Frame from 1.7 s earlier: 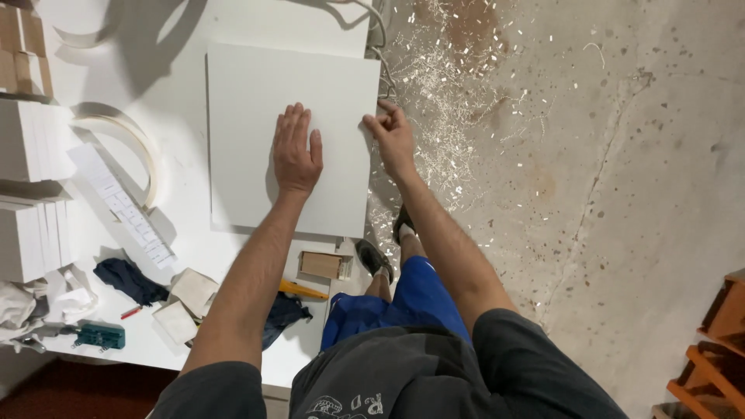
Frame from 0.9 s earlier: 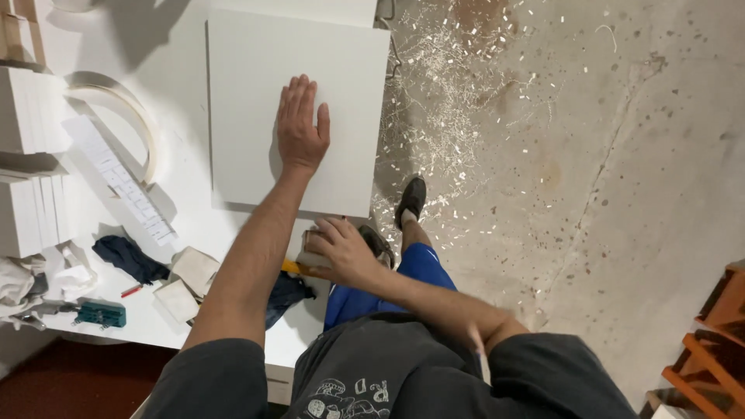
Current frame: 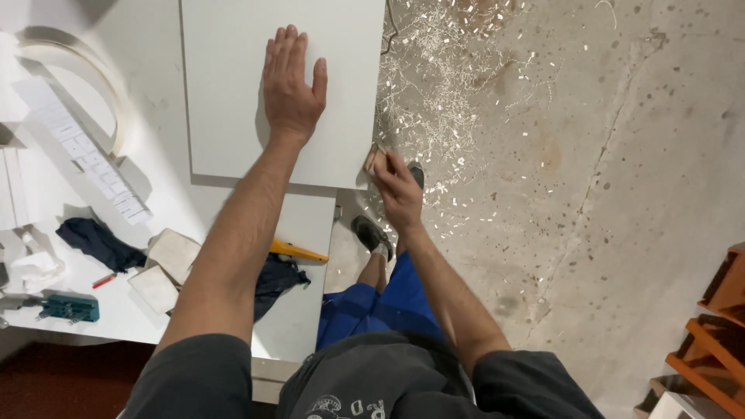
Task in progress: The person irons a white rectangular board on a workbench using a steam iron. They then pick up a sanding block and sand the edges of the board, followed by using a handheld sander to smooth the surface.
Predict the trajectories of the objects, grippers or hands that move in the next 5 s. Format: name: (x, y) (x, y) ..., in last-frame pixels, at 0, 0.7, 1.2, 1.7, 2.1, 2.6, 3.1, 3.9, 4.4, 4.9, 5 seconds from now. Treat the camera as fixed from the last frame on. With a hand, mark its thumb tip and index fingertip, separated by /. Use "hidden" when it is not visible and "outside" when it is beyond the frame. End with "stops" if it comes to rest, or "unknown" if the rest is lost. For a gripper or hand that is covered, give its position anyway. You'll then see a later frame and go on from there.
brown sanding block: (376, 161) (375, 160) (372, 179) (382, 89) (383, 77) (384, 96) outside (301, 228) (311, 230) stops
left hand: (319, 60)/(303, 33) (324, 62)/(305, 34) (322, 59)/(304, 32) (333, 66)/(308, 33) (338, 71)/(317, 37) (341, 72)/(323, 37) (344, 76)/(327, 42) (330, 67)/(324, 40) (322, 67)/(319, 42) stops
right hand: (375, 178)/(378, 160) (378, 170)/(377, 153) (374, 197)/(368, 181) (386, 103)/(385, 87) (387, 94)/(388, 71) (384, 105)/(389, 84) outside (301, 239)/(305, 228) (340, 40)/outside (346, 119)/(383, 100) (346, 185)/(353, 161)

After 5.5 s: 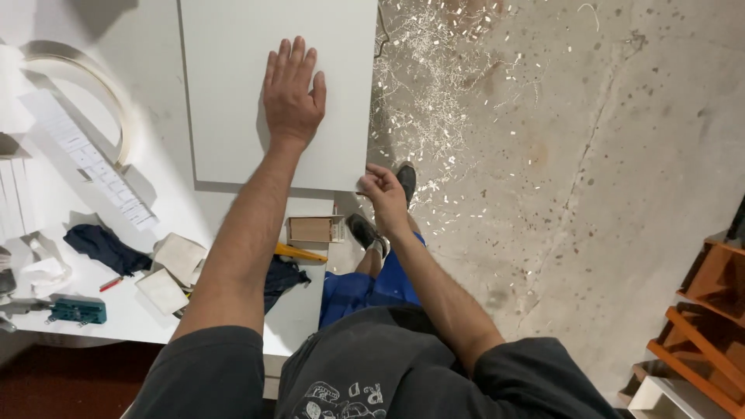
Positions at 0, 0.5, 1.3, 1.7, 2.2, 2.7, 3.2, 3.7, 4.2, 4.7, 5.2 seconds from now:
brown sanding block: (310, 229) (310, 229) (366, 179) (356, 179) (366, 181) (382, 182) (378, 165) (372, 141) (367, 179) (371, 111) (374, 84)
left hand: (320, 72)/(315, 49) (320, 72)/(313, 49) (318, 71)/(310, 46) (319, 73)/(312, 49) (379, 176)/(371, 155) (396, 182)/(394, 159) (336, 82)/(313, 43) (336, 82)/(316, 45) (337, 79)/(316, 42) (338, 80)/(318, 42) (343, 87)/(321, 46)
right hand: (362, 180)/(367, 167) (361, 176)/(365, 163) (383, 177)/(381, 160) (374, 168)/(369, 155) (367, 198)/(371, 185) (375, 203)/(388, 194) (373, 181)/(378, 164) (371, 158)/(372, 145) (366, 186)/(362, 177) (369, 124)/(364, 108) (372, 99)/(374, 85)

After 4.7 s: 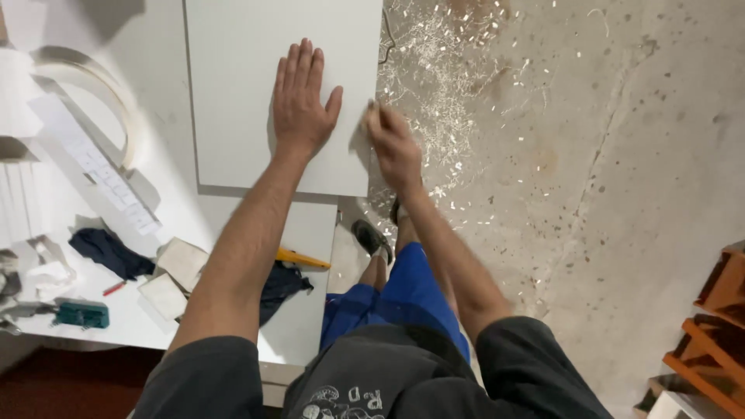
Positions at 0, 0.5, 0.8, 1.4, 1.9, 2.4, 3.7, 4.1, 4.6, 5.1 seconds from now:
white rectangular board: (283, 92) (283, 92) (283, 92) (283, 92) (283, 92) (283, 92) (283, 92) (283, 92) (285, 101) (286, 49)
brown sanding block: (372, 118) (375, 93) (377, 40) (352, 234) (311, 239) stops
left hand: (340, 87)/(319, 50) (344, 94)/(323, 53) (342, 93)/(320, 52) (339, 89)/(319, 49) (327, 85)/(317, 55) (329, 90)/(316, 61) (330, 89)/(317, 59) (331, 91)/(318, 62) (291, 87)/(265, 64) (182, 60)/(171, 57)
right hand: (371, 130)/(366, 114) (374, 105)/(375, 92) (375, 55)/(375, 36) (345, 240)/(342, 235) (340, 152)/(374, 119) outside (366, 163)/(367, 150) (368, 74)/(363, 73) (370, 110)/(370, 124) (357, 100)/(383, 84)

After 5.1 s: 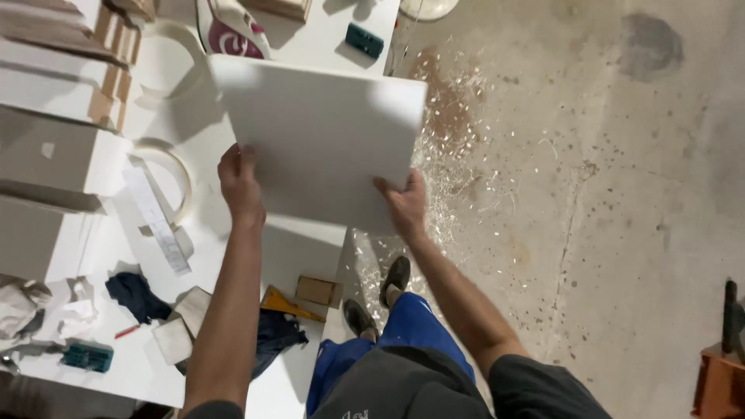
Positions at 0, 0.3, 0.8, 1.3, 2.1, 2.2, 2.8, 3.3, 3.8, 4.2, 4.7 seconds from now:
white rectangular board: (324, 145) (357, 210) (337, 189) (313, 197) (314, 190) stops
teal edge trimmer: (364, 41) (364, 41) (364, 41) (364, 41) (379, 45) (395, 97) (374, 285) (370, 278) (377, 243) (400, 111) hidden
left hand: (251, 147)/(241, 145) (237, 195)/(264, 157) (276, 193)/(267, 174) (295, 186)/(281, 166) (347, 181)/(334, 156) (346, 182)/(332, 158) (347, 181)/(334, 157) (346, 181)/(333, 156) (352, 184)/(341, 159) stops
right hand: (369, 178)/(386, 171) (451, 184)/(453, 183) (388, 198)/(390, 207) (369, 189)/(376, 198) (373, 59)/(380, 38) (390, 111)/(398, 86) (377, 280)/(381, 269) (369, 273)/(375, 261) (373, 242)/(382, 230) (399, 115)/(404, 111) unknown

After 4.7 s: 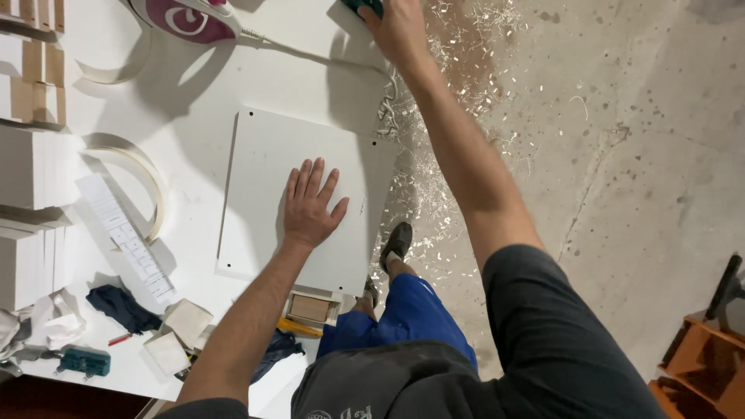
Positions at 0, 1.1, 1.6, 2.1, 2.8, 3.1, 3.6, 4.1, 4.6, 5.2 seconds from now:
brown sanding block: (310, 308) (301, 306) (383, 310) (369, 282) (383, 222) (376, 243) (407, 135) (380, 211) (364, 259) (302, 300)
yellow scraper: (298, 327) (298, 327) (298, 327) (298, 327) (298, 327) (298, 327) (298, 327) (298, 327) (298, 327) (279, 323)

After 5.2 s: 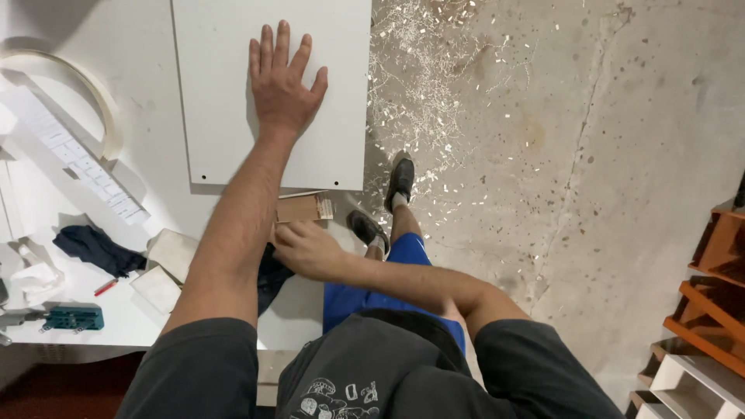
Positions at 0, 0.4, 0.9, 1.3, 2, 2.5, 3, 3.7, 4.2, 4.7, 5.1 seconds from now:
brown sanding block: (299, 208) (299, 208) (299, 208) (299, 208) (299, 208) (299, 208) (299, 208) (299, 208) (299, 208) (281, 205) (279, 222)
yellow scraper: (277, 236) (302, 243) (356, 216) (355, 216) (356, 169) (364, 68) outside (488, 151) (339, 217) (260, 255) (260, 255)
dark navy cloth: (272, 277) (272, 277) (272, 277) (272, 277) (272, 277) (272, 277) (272, 277) (272, 277) (262, 280) (232, 315) (250, 311)
left hand: (322, 69)/(309, 38) (322, 69)/(308, 38) (321, 70)/(308, 40) (320, 71)/(308, 40) (321, 69)/(307, 38) (323, 68)/(309, 36) (321, 65)/(309, 35) (474, 113)/(447, 119) (331, 271)/(328, 259) (313, 311)/(300, 300) (267, 238)/(254, 230)
right hand: (285, 250)/(279, 240) (307, 254)/(310, 236) (355, 219)/(351, 226) (355, 218)/(351, 221) (355, 167)/(352, 180) (365, 67)/(361, 77) (395, 3)/(388, 14) (469, 159)/(469, 152) (350, 220)/(347, 202) (289, 215)/(284, 202) (284, 216)/(281, 212)

